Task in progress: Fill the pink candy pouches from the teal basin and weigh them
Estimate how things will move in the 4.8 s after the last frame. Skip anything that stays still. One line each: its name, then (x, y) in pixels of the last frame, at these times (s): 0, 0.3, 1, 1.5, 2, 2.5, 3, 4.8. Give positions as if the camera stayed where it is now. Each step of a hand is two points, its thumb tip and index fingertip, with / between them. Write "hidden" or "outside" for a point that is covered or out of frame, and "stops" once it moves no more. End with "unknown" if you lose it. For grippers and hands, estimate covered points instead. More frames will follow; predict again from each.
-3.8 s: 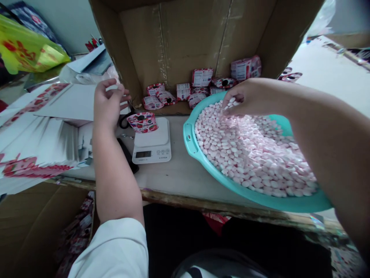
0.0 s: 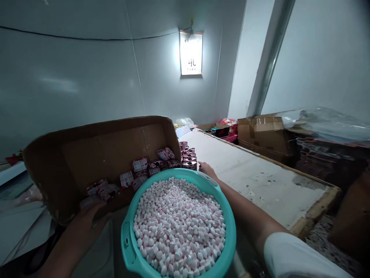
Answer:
pink candy pouch: (109, 192) (109, 192) (101, 193) (110, 200) (163, 191) (165, 200) (161, 196) (149, 179)
left hand: (108, 211)/(106, 203) (106, 225)/(102, 210) (99, 226)/(94, 208) (123, 207)/(98, 189) (169, 202)/(164, 193) (170, 207)/(169, 194) (170, 199)/(166, 195) (159, 182)/(147, 174)
right hand: (194, 166)/(196, 162) (189, 141)/(184, 136) (103, 197)/(104, 191) (124, 192)/(121, 194) (185, 235)/(173, 196) (183, 196)/(178, 188) (172, 201)/(165, 186) (187, 212)/(186, 205)

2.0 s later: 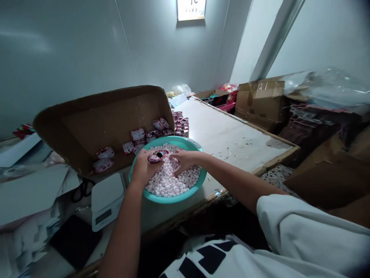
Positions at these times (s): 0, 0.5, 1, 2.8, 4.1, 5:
pink candy pouch: (158, 156) (160, 162) (156, 159) (145, 148) (149, 157) (149, 156)
left hand: (163, 163)/(159, 157) (164, 166)/(163, 157) (163, 161)/(160, 159) (154, 149)/(144, 143) (156, 160)/(150, 153) (155, 156)/(145, 145)
right hand: (174, 182)/(167, 160) (174, 159)/(170, 154) (164, 162)/(159, 152) (176, 169)/(176, 165) (150, 154)/(148, 149) (146, 153)/(152, 154)

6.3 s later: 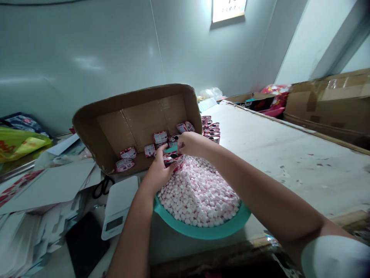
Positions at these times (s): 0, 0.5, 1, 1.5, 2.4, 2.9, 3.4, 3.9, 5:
right hand: (180, 151)/(180, 154) (170, 147)/(173, 152) (174, 155)/(170, 152) (193, 169)/(181, 162) (169, 145)/(166, 144) (168, 151)/(163, 148) (165, 150)/(156, 139) (171, 143)/(160, 134) (174, 153)/(172, 155)

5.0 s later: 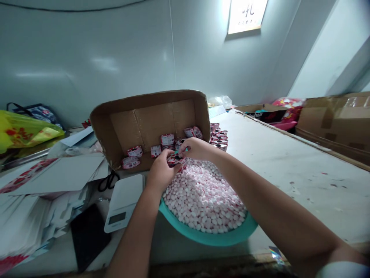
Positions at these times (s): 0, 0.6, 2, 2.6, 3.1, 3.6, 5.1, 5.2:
pink candy pouch: (176, 161) (130, 161) hidden (129, 178) stops
pink candy pouch: hidden hidden hidden (185, 159) (174, 157) (174, 157) (172, 158) (173, 160)
left hand: (181, 163)/(175, 153) (133, 166)/(130, 158) (142, 154)/(140, 154) (174, 161)/(170, 148) (176, 164)/(171, 156) (173, 164)/(167, 148) (171, 165)/(167, 150) (171, 166)/(170, 152)
right hand: (182, 155)/(180, 158) (188, 174)/(181, 163) unknown

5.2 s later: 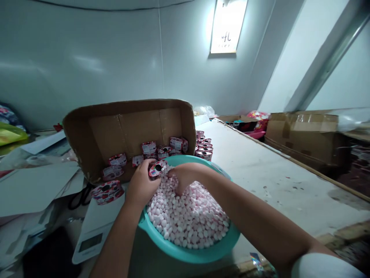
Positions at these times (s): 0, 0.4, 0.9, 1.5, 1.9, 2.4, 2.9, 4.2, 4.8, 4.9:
left hand: (156, 175)/(156, 161) (159, 177)/(160, 166) (162, 176)/(163, 167) (168, 179)/(164, 168) (166, 175)/(163, 165) (164, 172)/(159, 162) (161, 170)/(154, 162) (170, 181)/(166, 169) (166, 178)/(163, 167) (166, 177)/(164, 166)
right hand: (181, 196)/(170, 181) (177, 186)/(172, 183) (161, 167)/(161, 163) (158, 165)/(155, 167) (156, 155)/(158, 163) (163, 150)/(166, 159) (174, 202)/(160, 177) (154, 164)/(156, 159) (155, 163)/(154, 165) (157, 163)/(155, 165)

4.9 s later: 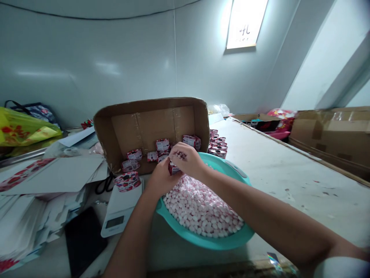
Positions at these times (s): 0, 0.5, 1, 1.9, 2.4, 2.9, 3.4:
pink candy pouch: (175, 168) (176, 163) (174, 162) (176, 164) (175, 164) (167, 158) (169, 162)
left hand: (181, 171)/(179, 161) (183, 168)/(178, 158) (179, 166)/(171, 152) (179, 167)/(177, 158) (180, 168)/(176, 157) (175, 161)/(166, 149) (152, 164)/(149, 149)
right hand: (173, 157)/(171, 159) (180, 144)/(179, 152) (182, 156)/(188, 160) (188, 157)/(182, 160) (186, 161)/(178, 163) (179, 154)/(174, 148) (172, 161)/(169, 151)

